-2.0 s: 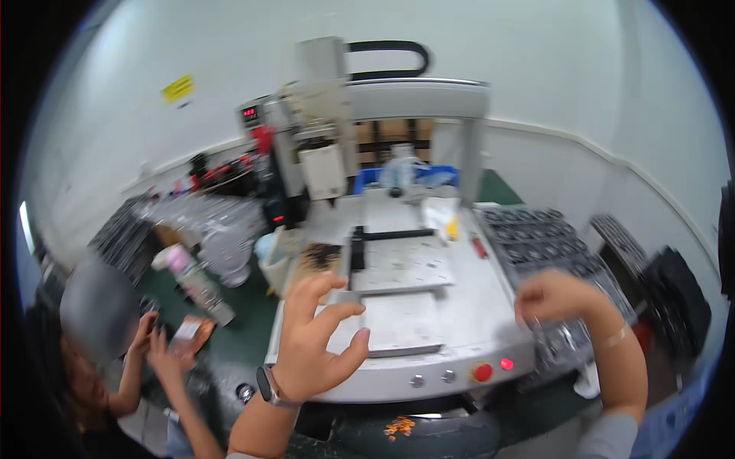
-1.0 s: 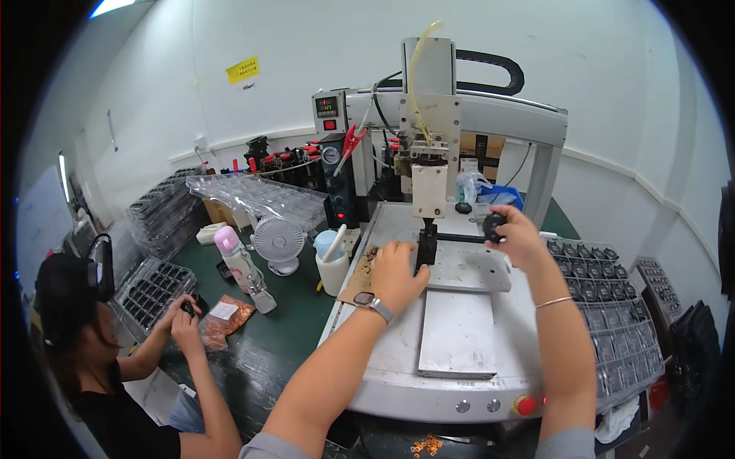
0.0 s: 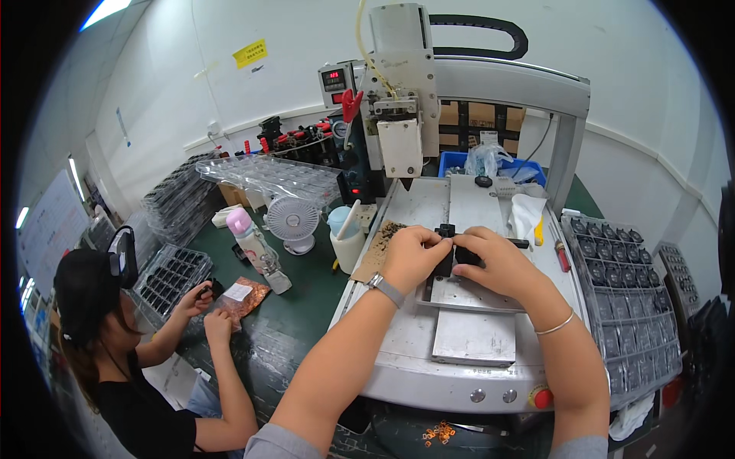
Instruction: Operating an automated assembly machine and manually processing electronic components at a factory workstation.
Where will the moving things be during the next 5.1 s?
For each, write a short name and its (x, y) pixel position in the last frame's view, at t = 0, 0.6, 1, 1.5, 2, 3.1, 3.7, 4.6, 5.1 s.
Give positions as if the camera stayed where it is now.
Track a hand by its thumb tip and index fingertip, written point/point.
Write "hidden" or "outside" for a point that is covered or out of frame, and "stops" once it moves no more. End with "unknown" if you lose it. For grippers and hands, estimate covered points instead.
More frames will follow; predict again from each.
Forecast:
round black plastic component: (444, 235) (422, 234) (425, 235) (404, 237) (278, 355) (265, 360) stops
round black plastic component: (466, 255) (441, 217) (444, 216) (446, 235) (442, 224) stops
round black plastic component: hidden hidden hidden hidden hidden hidden hidden (667, 301) (601, 201)
left hand: (449, 243)/(440, 246) (443, 235)/(434, 231) (444, 237)/(435, 232) (406, 246)/(398, 246) (297, 360)/(291, 362) (618, 353)/(603, 328) (639, 399)/(632, 378) (372, 377)/(368, 366) (285, 407)/(282, 403)
right hand: (458, 271)/(457, 244) (447, 240)/(446, 210) (446, 246)/(444, 220) (456, 253)/(453, 230) (575, 381)/(584, 355) (569, 394)/(571, 368) (572, 401)/(582, 376) (665, 304)/(670, 299) (607, 198)/(606, 187)

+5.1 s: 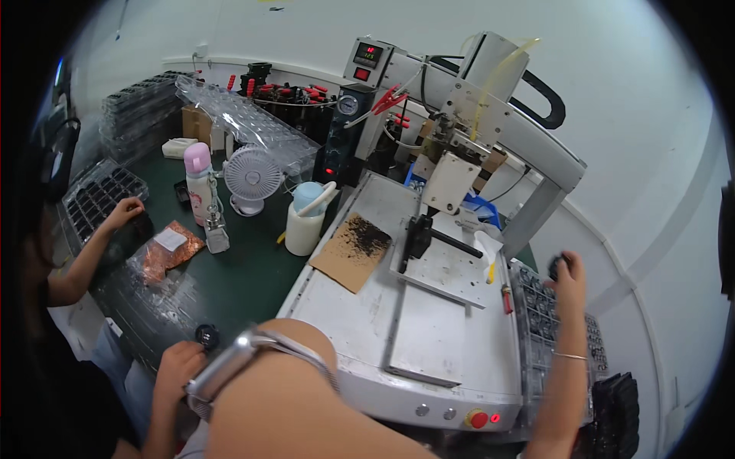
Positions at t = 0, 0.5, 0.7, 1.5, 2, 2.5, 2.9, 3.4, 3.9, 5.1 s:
round black plastic component: (421, 231) (421, 231) (421, 236) (420, 256) (426, 256) (425, 248) (425, 241) (424, 233) (390, 215) (395, 206)
round black plastic component: (558, 269) (478, 254) (472, 259) (439, 284) (435, 241) (431, 243) (429, 241) (470, 257) (421, 458) hidden
left hand: (201, 380)/(198, 375) (375, 421)/(368, 415) (458, 304)/(472, 294) (421, 264)/(412, 259) (430, 260)/(425, 252) (432, 264)/(428, 256) (428, 259)/(423, 252) (422, 246)/(411, 242) (390, 220)/(381, 216) (387, 210)/(388, 203)
right hand: (564, 268)/(566, 259) (466, 262)/(477, 242) (452, 274)/(451, 262) (438, 300)/(431, 265) (435, 264)/(443, 237) (427, 267)/(427, 245) (424, 268)/(429, 247) (461, 264)/(474, 241) outside/(421, 426) (374, 445)/(416, 418)

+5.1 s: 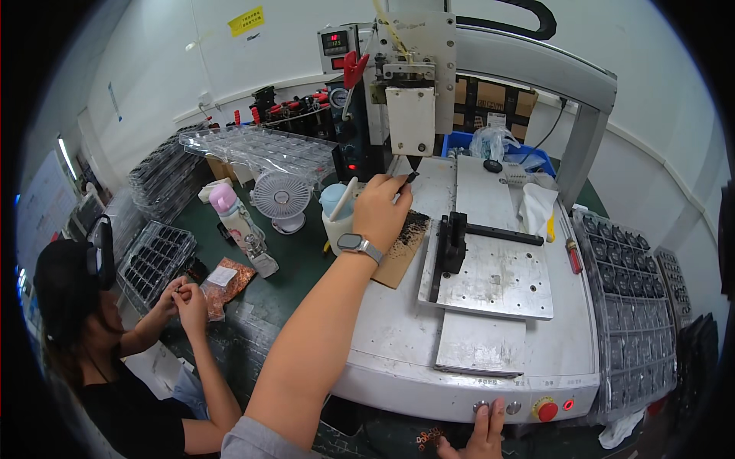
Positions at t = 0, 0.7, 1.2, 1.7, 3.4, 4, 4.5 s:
round black plastic component: (409, 180) (410, 180) (411, 179) (389, 183) (240, 376) stops
round black plastic component: hidden hidden hidden hidden hidden (455, 231) (471, 227)
left hand: (406, 187)/(405, 179) (411, 186)/(406, 177) (409, 186)/(406, 175) (391, 186)/(385, 179) (302, 343)/(283, 326) (467, 256)/(439, 197) (487, 253)/(455, 191)

